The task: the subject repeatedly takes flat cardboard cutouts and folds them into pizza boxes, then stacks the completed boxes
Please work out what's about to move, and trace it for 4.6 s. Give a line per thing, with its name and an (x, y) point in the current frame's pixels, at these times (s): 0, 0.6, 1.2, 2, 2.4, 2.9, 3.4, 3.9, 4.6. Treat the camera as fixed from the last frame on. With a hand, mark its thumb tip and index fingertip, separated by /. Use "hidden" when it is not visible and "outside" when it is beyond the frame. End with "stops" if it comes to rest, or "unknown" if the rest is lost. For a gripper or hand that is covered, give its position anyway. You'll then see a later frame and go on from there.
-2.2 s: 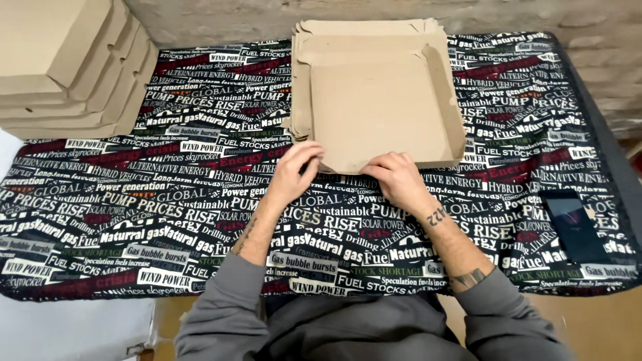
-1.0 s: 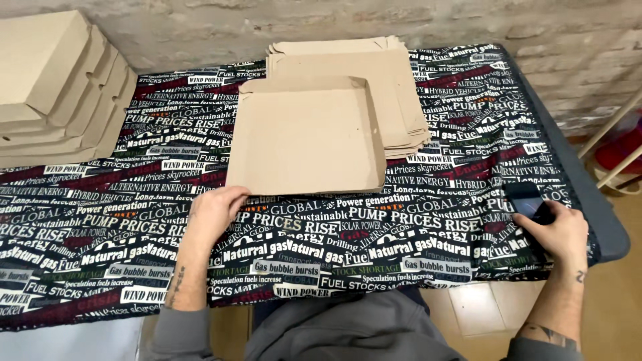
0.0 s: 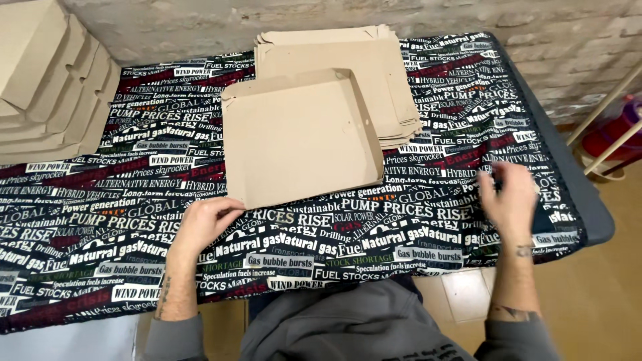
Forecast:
cardboard pizza box lid: (300, 138) (303, 133) (312, 131) (314, 134) (322, 135) (329, 135) (328, 135) (329, 137) (331, 142)
left hand: (240, 214)/(243, 209) (249, 219)/(250, 215) (271, 202)/(272, 200) (261, 202)/(262, 197) (276, 208)/(278, 206) (275, 211)/(278, 207) (281, 211)/(283, 205) (262, 198)/(271, 188) (282, 233)/(285, 220)
right hand: (479, 173)/(489, 170) (303, 191)/(305, 190) (306, 195)/(303, 192) (308, 198)/(308, 197) (306, 205)/(296, 200) (309, 209)/(295, 205) (308, 208)/(296, 207) (316, 213)/(301, 216) (326, 225)/(320, 209)

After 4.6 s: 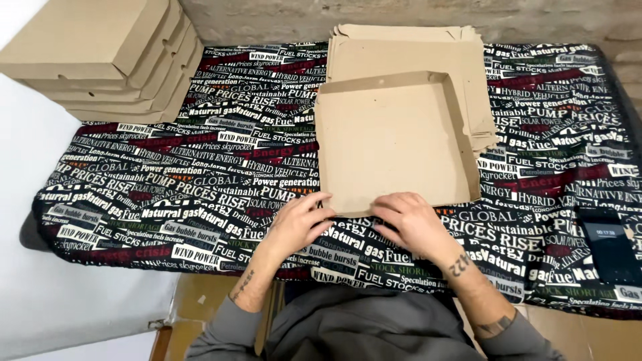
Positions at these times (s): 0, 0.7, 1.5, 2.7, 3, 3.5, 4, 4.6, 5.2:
cardboard pizza box lid: (394, 143) (395, 141) (390, 154) (229, 199) (207, 184) stops
cardboard pizza box base: (409, 57) (409, 57) (409, 57) (406, 84) (406, 83) (404, 85) (403, 86) (403, 83) (405, 97)
left hand: (330, 225)/(335, 213) (340, 214)/(341, 212) (335, 220)/(333, 215) (154, 259)/(146, 251) (139, 251)/(127, 242) (182, 248)/(144, 205) (324, 213)/(323, 177) (336, 141)/(326, 117) (345, 146)/(345, 142)
right hand: (376, 226)/(371, 209) (378, 213)/(371, 209) (369, 229)/(361, 221) (424, 149)/(424, 136) (421, 146)/(421, 138) (414, 149)/(416, 139) (409, 143)/(410, 141) (414, 133)/(409, 131) (417, 150)/(416, 147)

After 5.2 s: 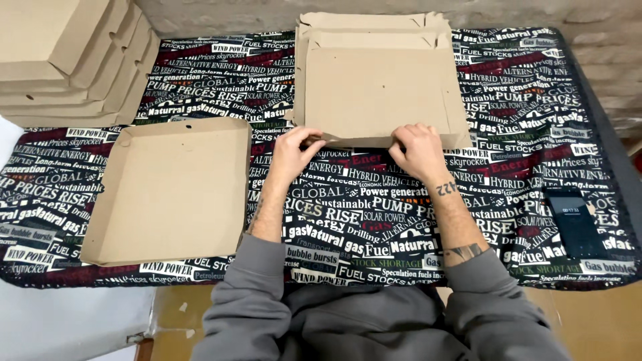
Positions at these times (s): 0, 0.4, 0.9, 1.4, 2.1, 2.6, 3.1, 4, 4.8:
cardboard pizza box base: (381, 90) (382, 92) (382, 93) (355, 99) (362, 86) (369, 85) (371, 86) (385, 95) (384, 95)
left hand: (323, 142)/(323, 138) (328, 144)/(331, 137) (327, 156)/(322, 126) (294, 140)/(295, 119) (309, 156)/(309, 141) (313, 144)/(314, 141) (305, 135)/(316, 123) (312, 155)/(312, 150) (317, 147)/(315, 145)
right hand: (396, 142)/(395, 140) (391, 148)/(390, 142) (394, 148)/(390, 148) (436, 122)/(437, 115) (393, 138)/(388, 134) (396, 140)/(388, 136) (396, 141)/(386, 143) (377, 149)/(370, 143) (377, 150)/(370, 146)

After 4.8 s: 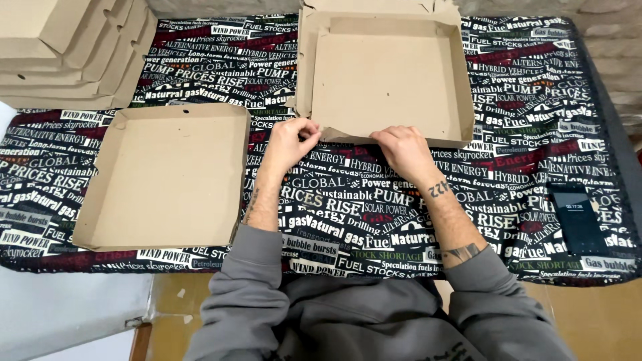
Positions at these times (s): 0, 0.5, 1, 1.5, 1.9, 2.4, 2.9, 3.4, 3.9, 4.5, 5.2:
cardboard pizza box lid: (167, 176) (167, 176) (168, 177) (167, 175) (261, 120) (444, 108) (386, 149) (378, 147) (379, 145) (380, 145) (385, 154)
cardboard pizza box base: (389, 83) (395, 82) (387, 127) (381, 149) (382, 149) hidden hidden hidden hidden hidden hidden
left hand: (318, 136)/(316, 134) (337, 142)/(340, 136) (255, 218)/(232, 199) (238, 217)/(231, 217) (209, 274)/(215, 263) (285, 211)/(312, 200) (318, 194)/(298, 182) (302, 188)/(294, 172) (312, 173)/(295, 161) (320, 108)/(306, 111) (321, 119)/(307, 121)
right hand: (379, 141)/(372, 136) (378, 144)/(370, 140) (366, 198)/(359, 195) (355, 219)/(348, 217) (388, 227)/(392, 183) (507, 218)/(501, 192) (449, 204)/(456, 200) (436, 203)/(447, 201) (436, 195)/(450, 191) (438, 118)/(452, 123) (447, 119)/(454, 127)

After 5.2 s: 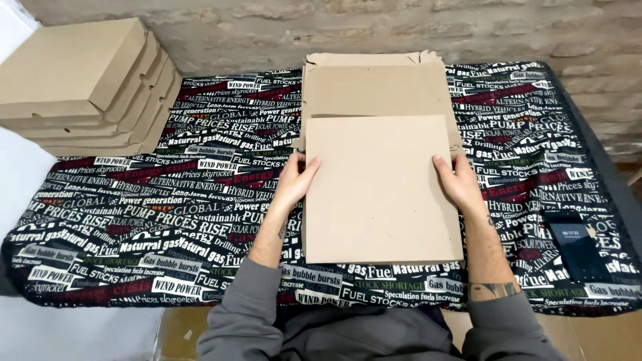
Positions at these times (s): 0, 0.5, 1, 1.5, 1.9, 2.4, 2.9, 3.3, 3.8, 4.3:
cardboard pizza box lid: (381, 188) (366, 192) (361, 194) (344, 186) (366, 167) (352, 173) (334, 150) (120, 74) (55, 65) (38, 56)
left hand: (321, 158)/(310, 160) (300, 135)/(302, 140) (289, 135)/(290, 130) (268, 135)/(258, 130) (305, 203)/(288, 177) (273, 211)/(274, 193) (326, 215)/(307, 205) (145, 139)/(127, 150) (33, 96)/(13, 136) (144, 127)/(106, 92)
right hand: (436, 154)/(445, 161) (419, 157)/(422, 165) (420, 158)/(419, 167) (408, 179)/(413, 166) (418, 153)/(426, 149) (413, 180)/(411, 168) (385, 200)/(385, 166) (378, 200)/(374, 176) (377, 205)/(370, 185) (376, 209)/(367, 194)

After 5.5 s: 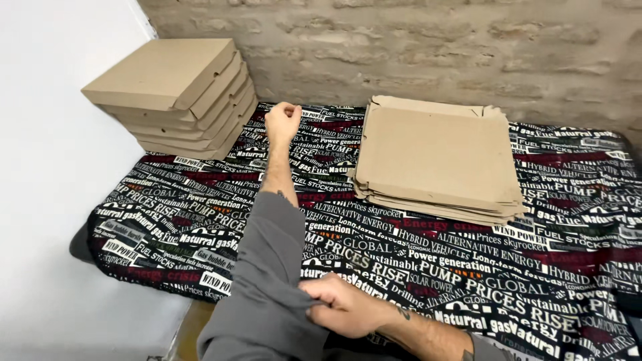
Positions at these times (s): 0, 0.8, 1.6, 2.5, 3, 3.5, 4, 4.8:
flat cardboard pizza box cutout: (436, 152) (435, 157) (430, 171) (410, 175) (408, 175) (427, 165) (426, 169) (430, 173)
left hand: (299, 107)/(296, 110) (362, 184)/(366, 180) (374, 220)/(369, 215) (348, 207)/(343, 188) (332, 207)/(331, 201) (351, 209)/(351, 205) (356, 214)/(353, 210) (379, 235)/(374, 232)
right hand: (305, 306)/(313, 314) (428, 223)/(432, 202) (419, 224)/(424, 223) (493, 199)/(479, 196) (418, 239)/(418, 220) (450, 225)/(442, 215) (441, 225)/(432, 219) (409, 238)/(400, 232)

